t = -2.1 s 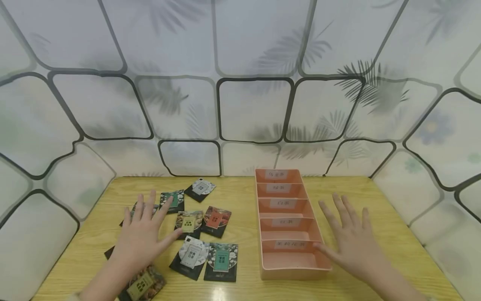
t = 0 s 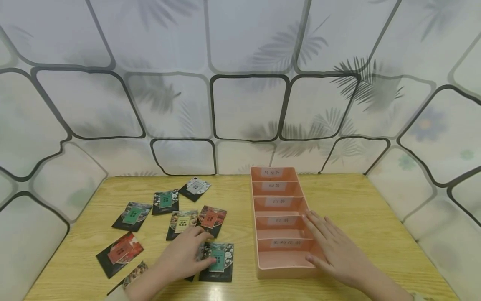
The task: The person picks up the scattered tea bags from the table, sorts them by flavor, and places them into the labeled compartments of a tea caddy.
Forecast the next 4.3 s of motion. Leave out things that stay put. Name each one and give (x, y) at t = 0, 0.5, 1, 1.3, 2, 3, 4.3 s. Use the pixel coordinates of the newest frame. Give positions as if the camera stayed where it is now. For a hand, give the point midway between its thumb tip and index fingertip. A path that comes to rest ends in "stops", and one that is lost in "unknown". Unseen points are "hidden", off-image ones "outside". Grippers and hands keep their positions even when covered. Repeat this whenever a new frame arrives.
green and black tea bag: (217, 263) (217, 263) (217, 262) (217, 259) (222, 244) (255, 224) (275, 248)
left hand: (215, 250) (215, 255) (214, 250) (215, 245) (216, 231) (246, 209) (269, 231)

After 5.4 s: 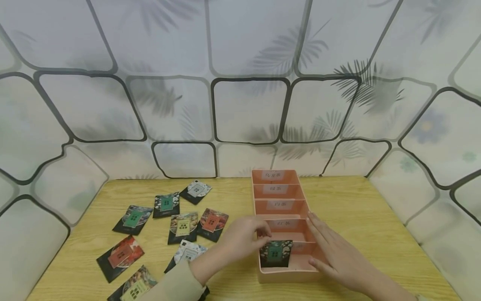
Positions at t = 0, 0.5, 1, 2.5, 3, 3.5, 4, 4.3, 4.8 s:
left hand: (271, 239) (260, 224) (234, 206) (169, 184) (159, 188) (158, 192) (161, 196) stops

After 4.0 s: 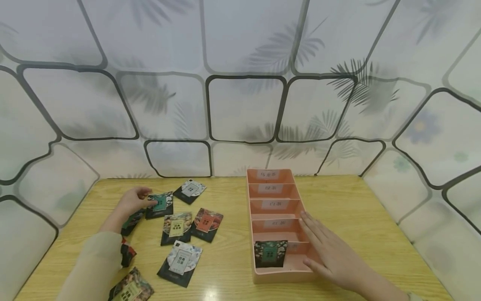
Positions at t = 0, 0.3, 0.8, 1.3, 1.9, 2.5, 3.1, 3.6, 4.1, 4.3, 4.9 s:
green and black tea bag: (159, 205) (159, 204) (160, 204) (160, 204) (158, 202) (149, 201) (162, 187) (188, 184) (216, 190) (226, 195) (252, 215)
left hand: (154, 196) (155, 197) (157, 197) (154, 197) (148, 192) (143, 185) (156, 172) (181, 170) (209, 175) (219, 181) (245, 199)

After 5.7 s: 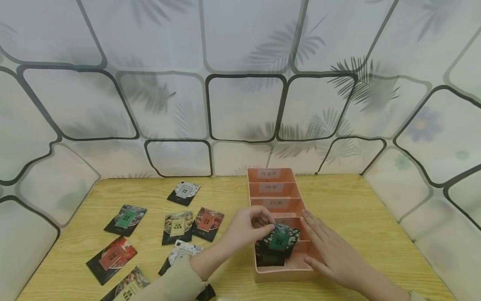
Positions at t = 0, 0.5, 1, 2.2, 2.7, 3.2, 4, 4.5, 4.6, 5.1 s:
green and black tea bag: (280, 241) (279, 250) (278, 254) (272, 255) stops
left hand: (274, 225) (274, 237) (274, 241) (275, 232) (266, 221) (247, 210) (218, 192) (210, 195) (208, 196) (206, 202)

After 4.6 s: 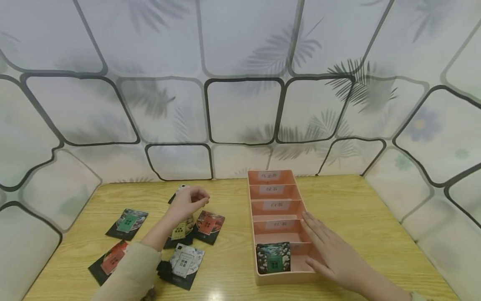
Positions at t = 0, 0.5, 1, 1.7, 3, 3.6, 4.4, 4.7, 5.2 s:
red and black tea bag: (208, 227) (208, 227) (208, 227) (209, 228) (209, 230) (211, 224) (215, 211) (218, 208) (230, 207)
left hand: (209, 199) (207, 204) (209, 211) (209, 218) (208, 216) (208, 208) (210, 201) (213, 198) (224, 197)

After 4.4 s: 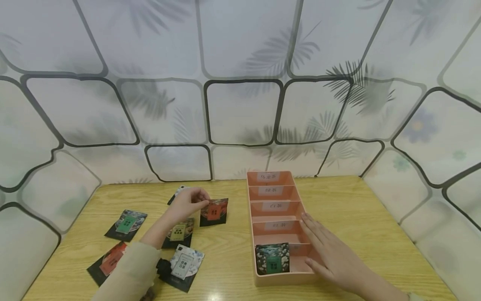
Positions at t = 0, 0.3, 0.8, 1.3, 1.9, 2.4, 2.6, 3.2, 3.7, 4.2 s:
red and black tea bag: (214, 212) (217, 208) (229, 208) (244, 207) (263, 206) (271, 216) (269, 220) (267, 228) stops
left hand: (209, 202) (213, 199) (224, 198) (237, 196) (255, 194) (264, 205) (263, 208) (261, 220) stops

